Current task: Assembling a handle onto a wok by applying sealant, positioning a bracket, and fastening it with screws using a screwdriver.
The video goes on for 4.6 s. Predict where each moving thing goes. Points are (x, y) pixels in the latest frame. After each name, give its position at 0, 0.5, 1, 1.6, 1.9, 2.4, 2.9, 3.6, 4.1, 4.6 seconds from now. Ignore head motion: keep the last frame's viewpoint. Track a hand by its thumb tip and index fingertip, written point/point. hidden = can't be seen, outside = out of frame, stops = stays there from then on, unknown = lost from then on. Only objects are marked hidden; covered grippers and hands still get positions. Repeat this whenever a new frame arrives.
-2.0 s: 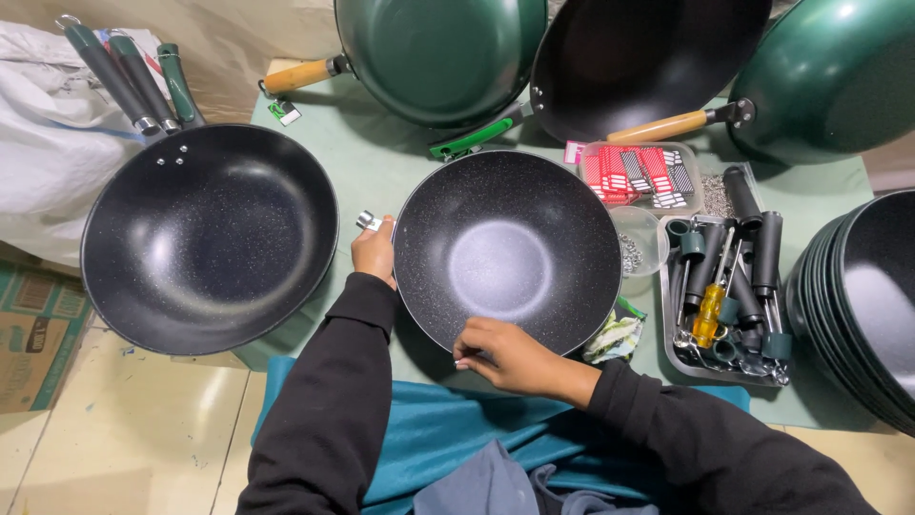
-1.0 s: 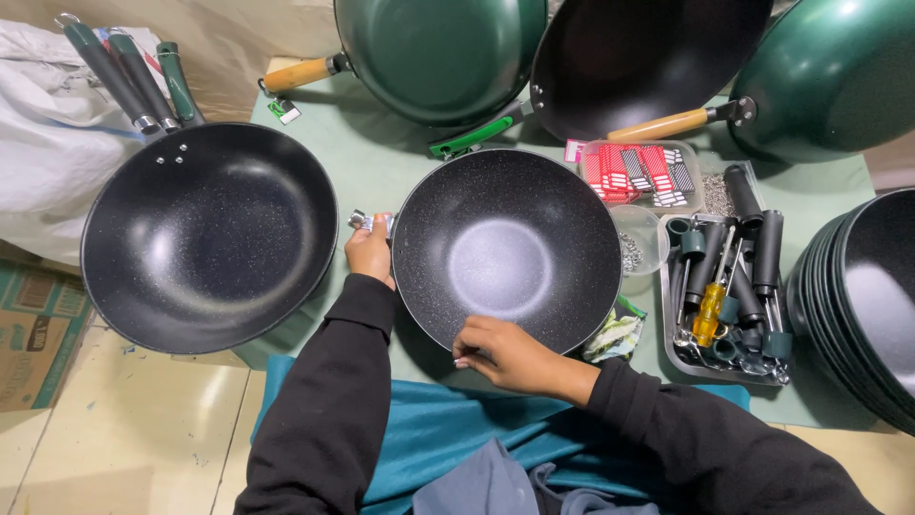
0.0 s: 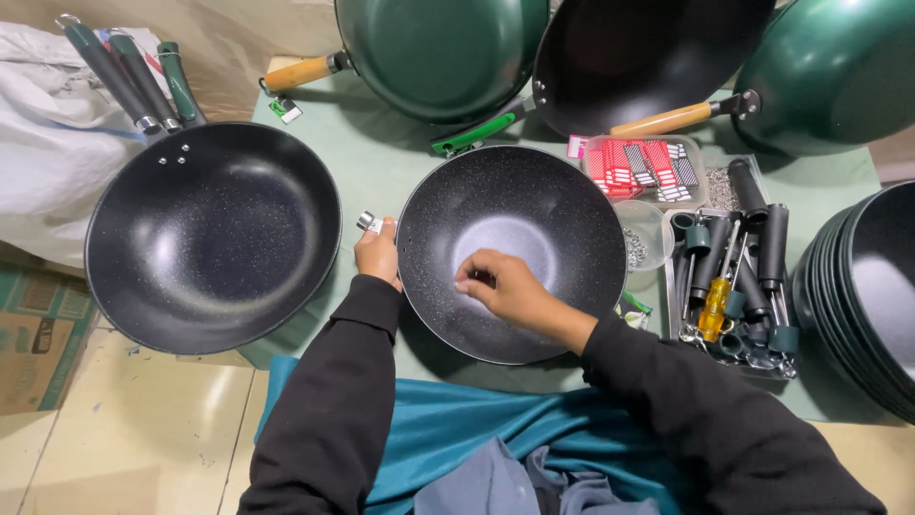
chrome handle bracket: (375, 225) (358, 205) (383, 218) (368, 217) (373, 221) (376, 226) stops
small silver screw: (457, 285) (416, 232) (427, 223) (439, 213) (436, 219) (415, 225) (410, 226) (408, 225) hidden hidden
left hand: (389, 222)/(393, 224) (353, 192)/(367, 186) (366, 208)/(389, 209) (379, 210)/(380, 214) (395, 217)/(394, 218) (399, 220)/(384, 217) (394, 224)/(386, 221) (401, 223)/(390, 220) (395, 230)/(392, 228) (388, 243)/(389, 226)
right hand: (457, 285)/(460, 282) (420, 233)/(422, 231) (401, 230)/(401, 221) (442, 216)/(436, 203) (443, 220)/(435, 213) (419, 230)/(415, 220) (419, 226)/(410, 221) (411, 227)/(413, 221) (413, 221)/(396, 214) (416, 220)/(400, 219)

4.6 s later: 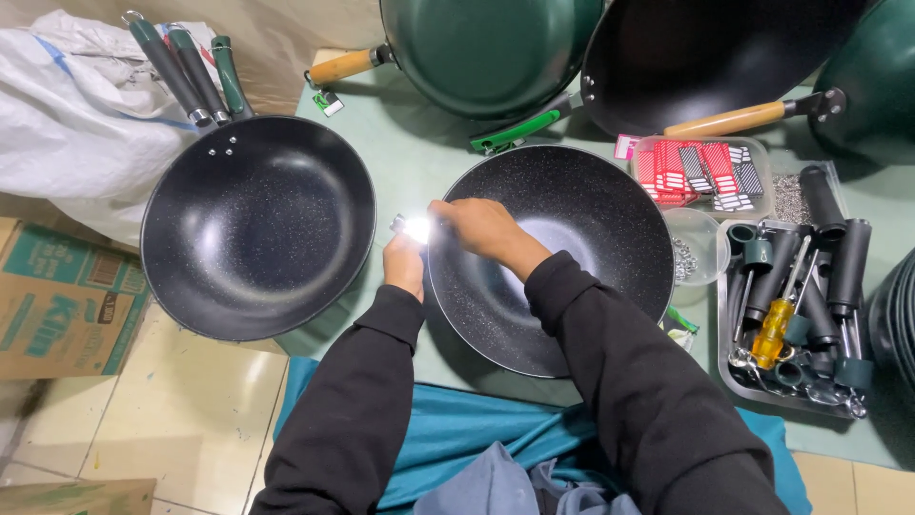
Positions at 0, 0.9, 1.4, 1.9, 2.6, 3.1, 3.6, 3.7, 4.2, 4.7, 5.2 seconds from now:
left hand: (423, 243)/(425, 225) (431, 235)/(426, 219) (435, 229)/(427, 216) (436, 228)/(428, 215) (436, 232)/(426, 216) (442, 229)/(429, 218) (448, 224)/(436, 220) (451, 222)/(438, 218) (452, 224)/(440, 219) (451, 226)/(437, 219) (439, 234)/(437, 221)
right hand: (452, 223)/(435, 221) (449, 224)/(421, 209) (449, 224)/(421, 208) (448, 224)/(420, 207) (447, 225)/(419, 205) (448, 226)/(428, 213) (449, 225)/(450, 223) stops

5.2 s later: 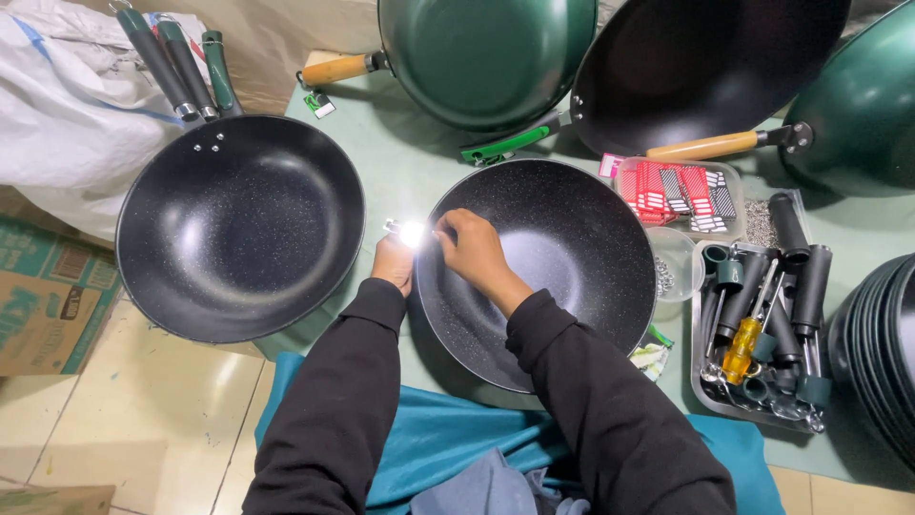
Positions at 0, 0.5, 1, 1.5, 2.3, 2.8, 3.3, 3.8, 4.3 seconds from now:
green wok with black speckled interior: (536, 275) (536, 275) (536, 275) (536, 275) (534, 274) (531, 278) (517, 284) (513, 263) (541, 247)
chrome handle bracket: (406, 232) (405, 233) (405, 233) (404, 233) (408, 233) (407, 236) (402, 233) (414, 224) (621, 216)
left hand: (427, 240)/(425, 228) (435, 241)/(422, 236) (430, 245)/(426, 234) (438, 230)/(426, 233) (438, 241)/(428, 234) (440, 236)/(428, 235) (423, 240)/(420, 218) (427, 214)/(422, 206) (620, 192)/(612, 189)
right hand: (438, 234)/(440, 232) (440, 234)/(440, 230) (439, 234)/(440, 231) (437, 232)/(439, 232) (416, 248)/(437, 235) (406, 306)/(434, 240) (415, 306)/(431, 230) (439, 311)/(424, 219) (602, 297)/(609, 215)

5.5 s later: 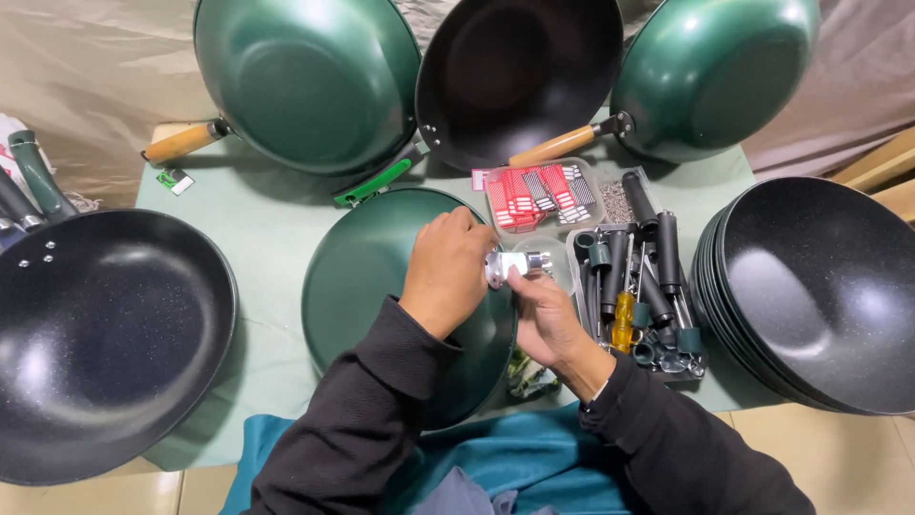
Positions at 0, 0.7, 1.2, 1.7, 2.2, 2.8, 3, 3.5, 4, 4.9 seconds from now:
right hand: (511, 266)/(499, 271) (495, 278)/(487, 276) stops

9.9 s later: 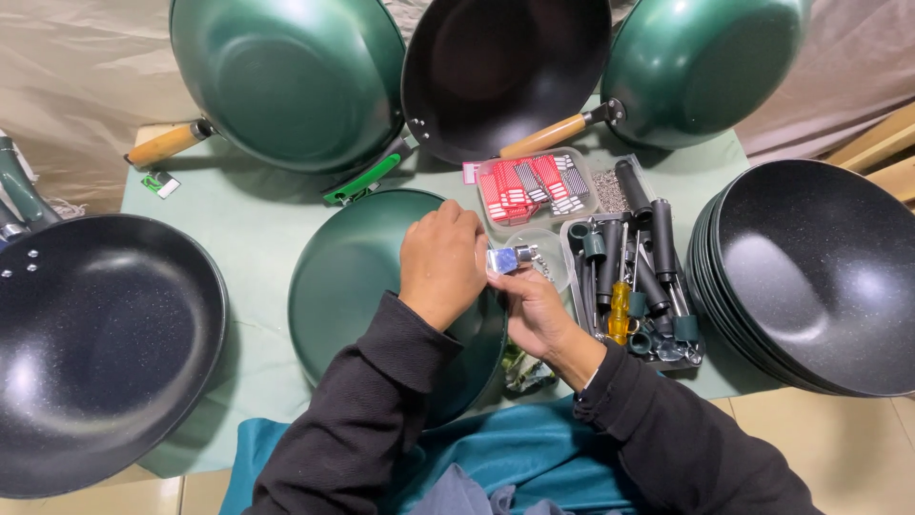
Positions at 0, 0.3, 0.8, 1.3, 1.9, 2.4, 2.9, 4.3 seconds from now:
green wok with black speckled interior: (396, 306) (395, 306) (395, 306) (395, 306) (392, 311) (392, 315) (387, 277) (398, 287)
chrome handle bracket: (508, 259) (508, 258) (507, 258) (507, 258) (494, 257) (486, 260) (316, 276) (264, 313)
left hand: (481, 242)/(473, 237) (480, 245)/(477, 243) (480, 246)/(476, 243) (483, 250)/(476, 244) (452, 240)/(476, 242) (460, 292)/(461, 277) (313, 306)/(314, 293) (298, 314)/(291, 316)
right hand: (486, 275)/(480, 271) (486, 275)/(479, 271) (486, 276)/(478, 271) (487, 276)/(481, 270) (478, 274)/(477, 271) (481, 289)/(479, 268) (366, 364)/(320, 286) (375, 318)/(363, 306)

